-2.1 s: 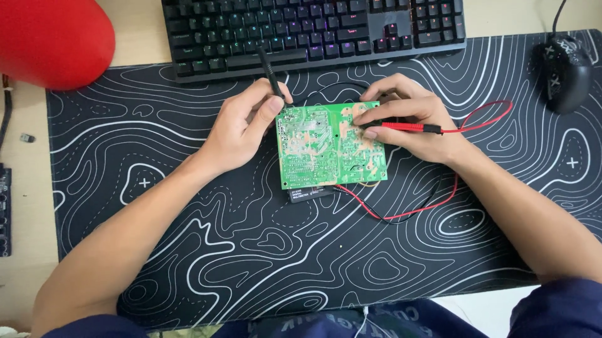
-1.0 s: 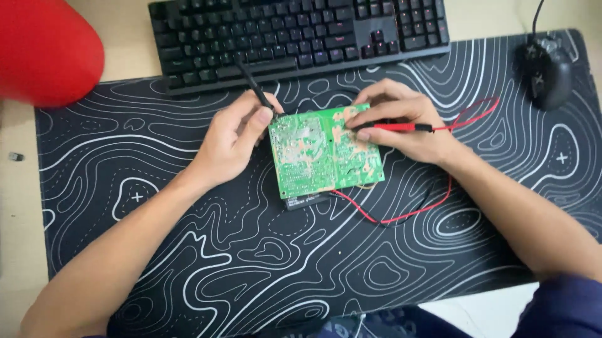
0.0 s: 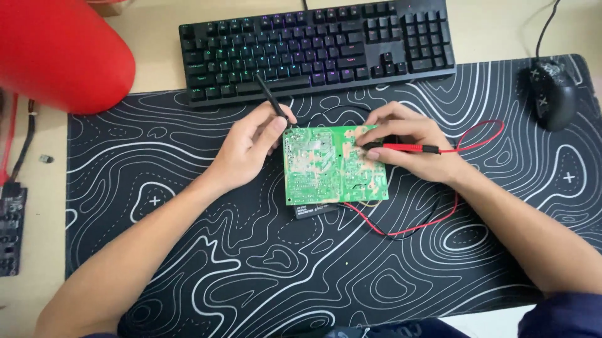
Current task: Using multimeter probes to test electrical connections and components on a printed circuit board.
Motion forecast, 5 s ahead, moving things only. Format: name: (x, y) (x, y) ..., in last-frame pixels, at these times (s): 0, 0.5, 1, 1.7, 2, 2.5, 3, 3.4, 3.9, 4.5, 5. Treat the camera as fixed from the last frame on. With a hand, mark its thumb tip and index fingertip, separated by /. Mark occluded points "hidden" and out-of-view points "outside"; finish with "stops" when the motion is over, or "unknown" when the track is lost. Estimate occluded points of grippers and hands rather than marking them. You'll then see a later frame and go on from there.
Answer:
red multimeter probe: (401, 147) (402, 150) (401, 148) (401, 148) (403, 146) (414, 136) (395, 131) stops
right hand: (367, 154)/(360, 142) (366, 155)/(358, 143) (366, 155)/(360, 143) (367, 157)/(364, 140) (368, 155)/(369, 142) (370, 145)/(380, 135) (386, 129)/(381, 131) (387, 130)/(381, 131) (386, 126)/(383, 128) (383, 125)/(377, 131) (383, 126)/(378, 131)

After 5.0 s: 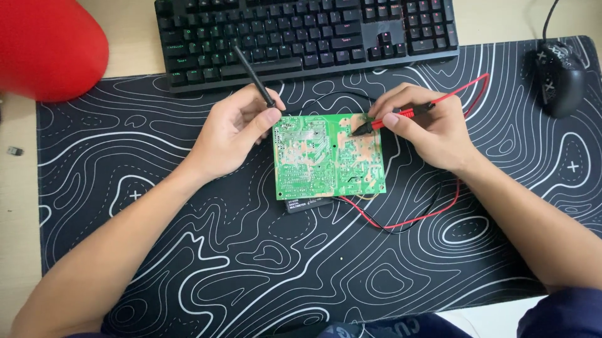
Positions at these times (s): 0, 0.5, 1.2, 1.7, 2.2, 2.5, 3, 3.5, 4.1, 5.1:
red multimeter probe: (393, 117) (393, 116) (393, 116) (387, 128) (386, 133) (386, 137) (375, 154) (373, 155) (371, 155) (368, 150)
right hand: (381, 112)/(375, 118) (381, 111)/(375, 118) (381, 111)/(375, 118) (378, 123)/(373, 127) (377, 130)/(372, 134) (375, 136)/(369, 137) (363, 152)/(355, 154) (361, 153)/(352, 156) (361, 153)/(348, 152) (358, 148)/(342, 143)

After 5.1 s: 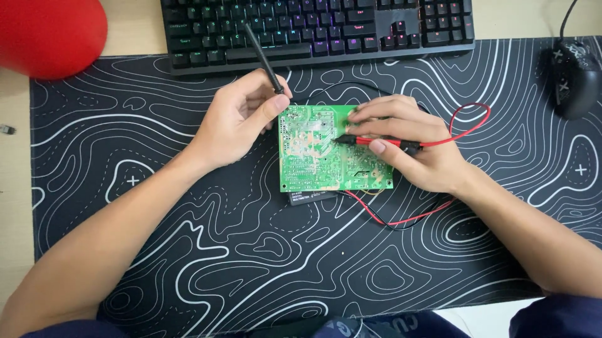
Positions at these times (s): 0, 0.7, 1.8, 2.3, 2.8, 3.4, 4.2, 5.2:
red multimeter probe: (378, 143) (373, 164) (364, 161) (368, 153) (360, 148) (359, 148) (331, 119) (323, 130)
right hand: (369, 140)/(351, 134) (365, 165)/(345, 159) (358, 165)/(340, 151) (365, 155)/(349, 144) (353, 146)/(338, 138) (351, 149)/(339, 141) (321, 142)/(324, 129) (323, 139)/(323, 130)

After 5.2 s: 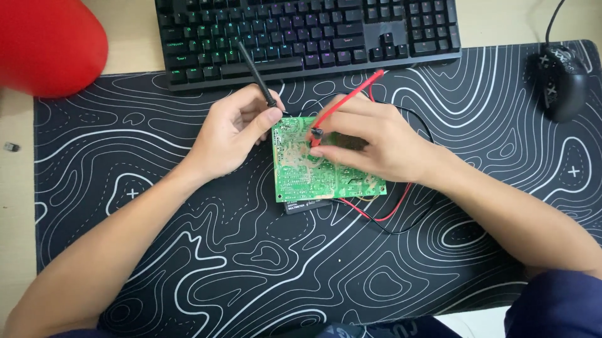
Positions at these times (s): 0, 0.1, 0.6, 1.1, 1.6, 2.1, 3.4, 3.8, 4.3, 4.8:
red multimeter probe: (316, 140) (317, 136) (323, 123) (325, 121) (327, 120) (325, 123) (324, 122) (328, 124) (332, 111) (331, 110)
black multimeter probe: (257, 76) (257, 75) (256, 75) (251, 73) (253, 76) (259, 80) (258, 82) (282, 79) stops
left hand: (277, 110)/(285, 106) (277, 110)/(286, 106) (278, 112)/(282, 110) (273, 107)/(278, 107) (271, 112)/(277, 113) (275, 117)/(279, 117) (270, 110)/(277, 110) (272, 114)/(276, 111) (274, 113)/(276, 115) (272, 115)/(280, 110)
right hand: (316, 149)/(316, 140) (316, 147)/(322, 140) (318, 147)/(339, 138) (318, 145)/(328, 138) (319, 144)/(348, 140) (318, 144)/(320, 135) (319, 145)/(351, 140) (317, 145)/(318, 136) (322, 135)/(319, 126) (320, 134)/(315, 121)

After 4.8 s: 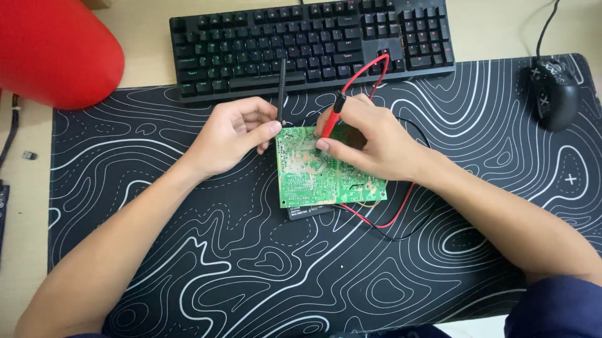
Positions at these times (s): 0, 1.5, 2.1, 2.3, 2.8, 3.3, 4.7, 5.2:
red multimeter probe: (331, 120) (331, 128) (340, 133) (340, 133) (340, 131) (347, 121) (369, 96) (374, 91)
right hand: (321, 142)/(317, 130) (317, 149)/(321, 143) (319, 149)/(330, 149) (318, 148)/(333, 149) (319, 148)/(331, 149) (328, 144)/(330, 137) (348, 116)/(347, 117) (352, 109)/(351, 113)

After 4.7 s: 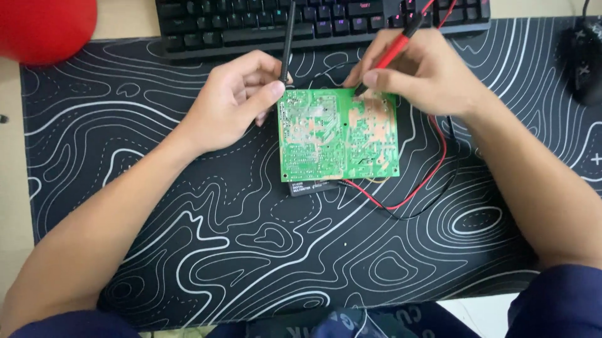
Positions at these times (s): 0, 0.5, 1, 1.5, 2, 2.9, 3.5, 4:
red multimeter probe: (390, 54) (397, 47) (399, 47) (392, 51) (390, 51) (388, 56) (386, 60) (414, 86)
left hand: (282, 89)/(285, 85) (281, 87)/(286, 83) (281, 87)/(285, 84) (281, 87)/(285, 83) (281, 88)/(285, 84) (283, 92)/(286, 84) (283, 84)/(285, 92) (295, 94)/(290, 107)
right hand: (363, 78)/(361, 79) (368, 69)/(367, 74) (376, 72)/(372, 78) (370, 77)/(368, 85) (368, 79)/(362, 86) (368, 83)/(367, 87) (360, 84)/(359, 89) (382, 114)/(378, 102)

